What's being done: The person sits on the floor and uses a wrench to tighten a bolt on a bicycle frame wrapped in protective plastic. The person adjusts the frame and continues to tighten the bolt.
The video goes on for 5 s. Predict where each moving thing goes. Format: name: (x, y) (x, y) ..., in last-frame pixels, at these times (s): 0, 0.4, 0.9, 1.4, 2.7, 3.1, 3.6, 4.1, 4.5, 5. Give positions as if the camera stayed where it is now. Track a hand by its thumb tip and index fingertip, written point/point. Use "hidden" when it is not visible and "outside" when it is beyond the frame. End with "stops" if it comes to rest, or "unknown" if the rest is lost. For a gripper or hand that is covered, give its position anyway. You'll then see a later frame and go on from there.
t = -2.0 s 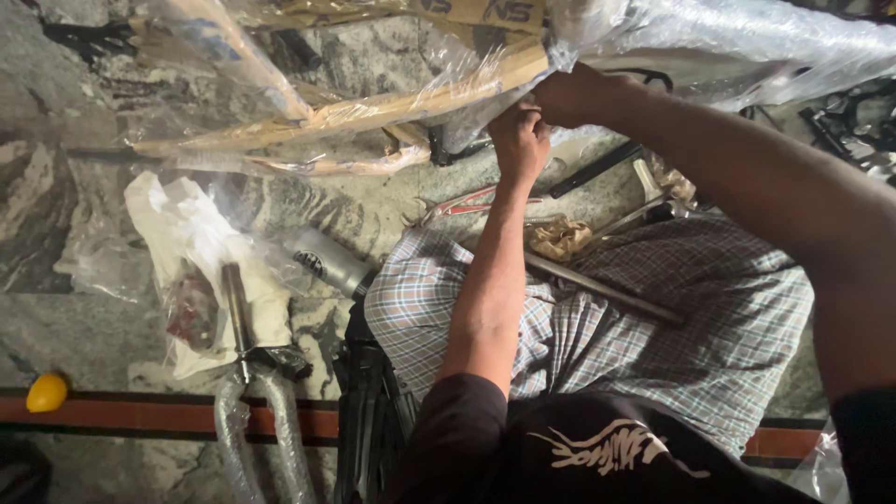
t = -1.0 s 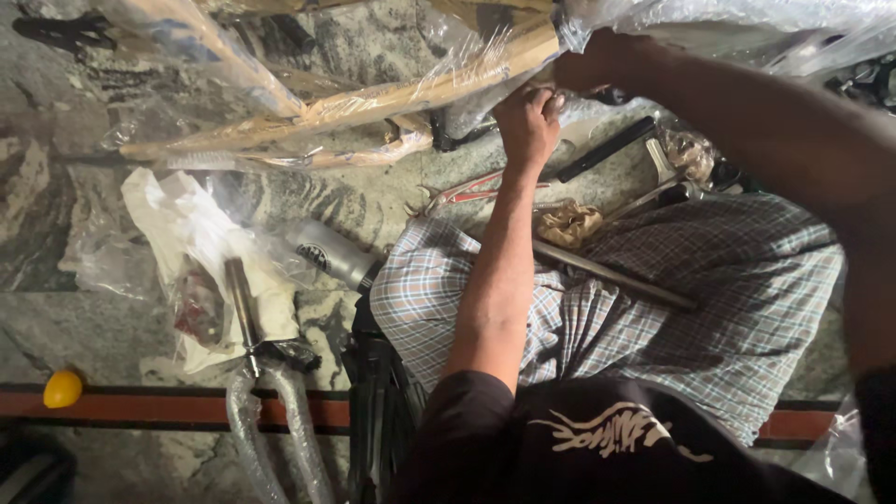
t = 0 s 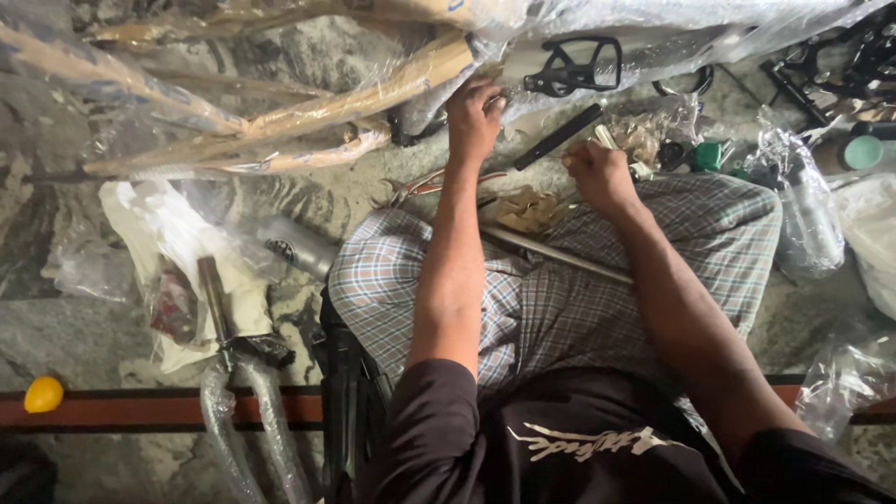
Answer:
plastic-wrapped bicycle frame: (469, 56) (468, 45) (473, 47) (473, 47) (473, 47) (478, 39) (479, 40) (483, 40) (488, 41) (492, 39)
black bottle cage: (575, 67) (575, 67) (563, 82) (546, 99) (518, 81) stops
red-handled wrench: hidden hidden hidden (601, 57) (541, 58) (551, 52) (547, 49) (553, 47) (557, 50) (532, 58)
left hand: (502, 103)/(497, 90) (493, 100)/(490, 94) (496, 104)/(497, 102) (510, 138)/(507, 142) (525, 94)/(490, 64) (507, 110)/(493, 59) stops
right hand: (570, 164)/(571, 158) (565, 159)/(566, 152) (573, 113)/(568, 105) (608, 65)/(607, 48) (537, 58)/(527, 48) (556, 53)/(533, 44) (548, 48)/(545, 42) (556, 45)/(546, 40) (558, 50)/(548, 40) (557, 63)/(530, 76)

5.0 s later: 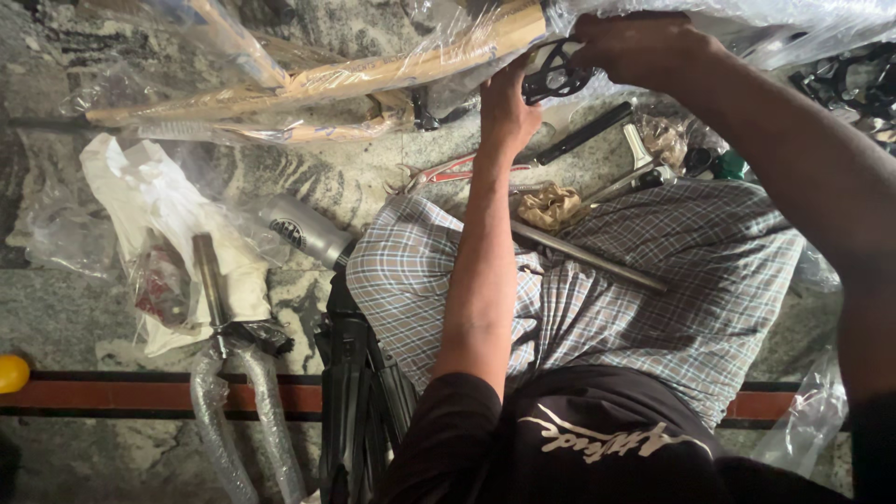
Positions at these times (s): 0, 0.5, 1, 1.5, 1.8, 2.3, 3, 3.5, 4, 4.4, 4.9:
plastic-wrapped bicycle frame: (540, 25) (546, 22) (542, 26) (528, 22) (526, 23) (517, 33) (513, 34) (521, 27) (520, 27) (517, 40) (514, 55)
red-handled wrench: (577, 50) hidden hidden hidden (600, 77) (595, 70) (588, 62) hidden hidden hidden hidden
left hand: (538, 98)/(530, 48) (535, 98)/(528, 47) (536, 100)/(529, 52) (533, 97)/(534, 43) (533, 92)/(536, 40) (552, 113)/(538, 45) (535, 98)/(535, 48) (533, 86)/(539, 50) (532, 88)/(534, 51) (537, 83)/(534, 64) (531, 92)/(529, 71)
right hand: (603, 58)/(572, 69) (585, 72)/(582, 72) (585, 68)/(585, 65) (585, 35)/(598, 51) (594, 68)/(589, 60) (573, 80)/(568, 61) (598, 39)/(586, 31) (576, 70)/(588, 60) (578, 37)/(577, 24) (587, 67)/(581, 67) (555, 46)/(569, 61)

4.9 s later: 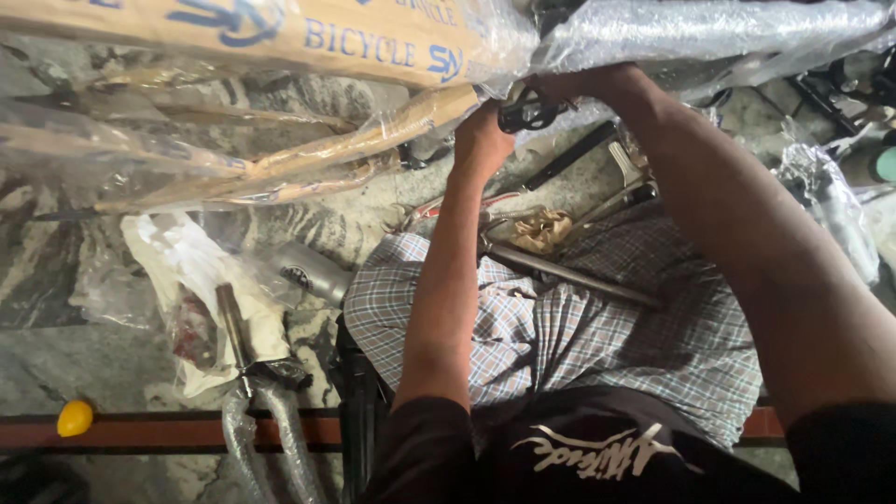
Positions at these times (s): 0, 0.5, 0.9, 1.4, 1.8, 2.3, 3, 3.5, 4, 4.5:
plastic-wrapped bicycle frame: (479, 95) (485, 82) (483, 76) (477, 72) (479, 65) (475, 56) (482, 79) (469, 69) (474, 81) (474, 80)
left hand: (508, 121)/(504, 102) (519, 130)/(500, 84) (512, 128)/(508, 85) (508, 122)/(502, 80) (510, 118)/(505, 77) (512, 121)/(504, 75) (517, 116)/(512, 89) stops
right hand: (528, 74)/(545, 85) (559, 95)/(550, 90) (557, 94)/(552, 92) (553, 87)/(564, 96) (566, 80)/(552, 73) (549, 107)/(560, 95) (551, 76)/(551, 69) (567, 78)/(558, 67) (554, 99)/(543, 100) (536, 85)/(540, 79)

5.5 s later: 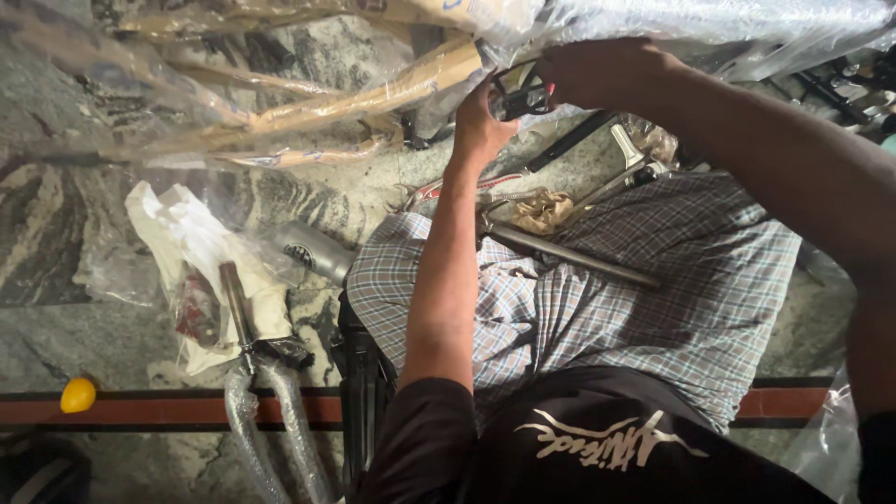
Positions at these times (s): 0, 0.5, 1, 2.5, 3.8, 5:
red-handled wrench: (549, 88) hidden hidden (560, 78) hidden (523, 103)
left hand: (518, 118)/(494, 69) (502, 103)/(498, 93) (502, 107)/(488, 82) (495, 93)/(493, 84) (491, 102)/(493, 95) (492, 112)/(495, 94)
right hand: (557, 95)/(553, 79) (559, 91)/(553, 88) (546, 83)/(549, 83) (566, 76)/(557, 79) (542, 96)/(536, 87) (513, 95)/(535, 96)

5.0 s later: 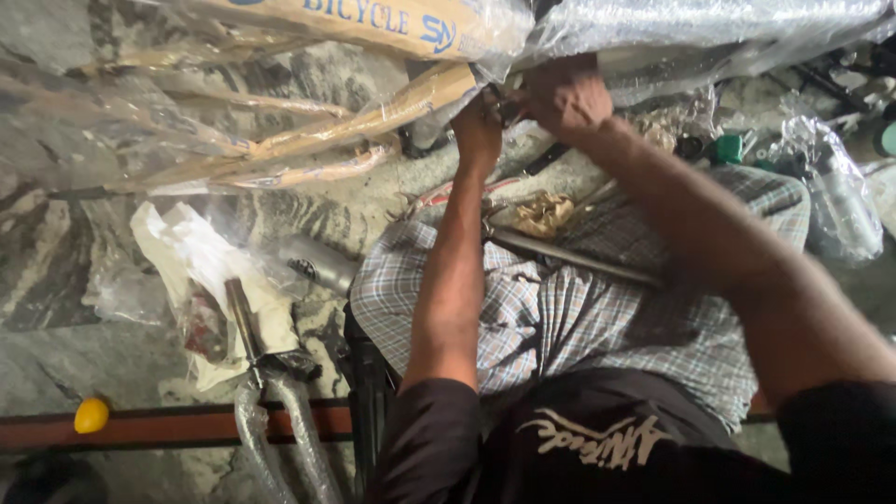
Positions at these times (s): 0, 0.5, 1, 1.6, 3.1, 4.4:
plastic-wrapped bicycle frame: (473, 76) (474, 67) (477, 56) (462, 56) (461, 58) (465, 65)
black bottle cage: (511, 106) (520, 96) (531, 91) (526, 95) (514, 94) (534, 92)
red-handled wrench: (522, 104) (532, 106) (552, 59) (549, 70) (517, 64) (601, 173)
left hand: (491, 113)/(494, 96) (506, 105)/(500, 102) (490, 87)/(489, 80) (484, 86)/(483, 77) (486, 81)/(487, 71) (459, 129)/(431, 130)
right hand: (512, 96)/(534, 96) (545, 93)/(544, 97) (580, 59)/(577, 62) (559, 70)/(567, 80) (539, 82)/(544, 78) (621, 145)/(629, 136)

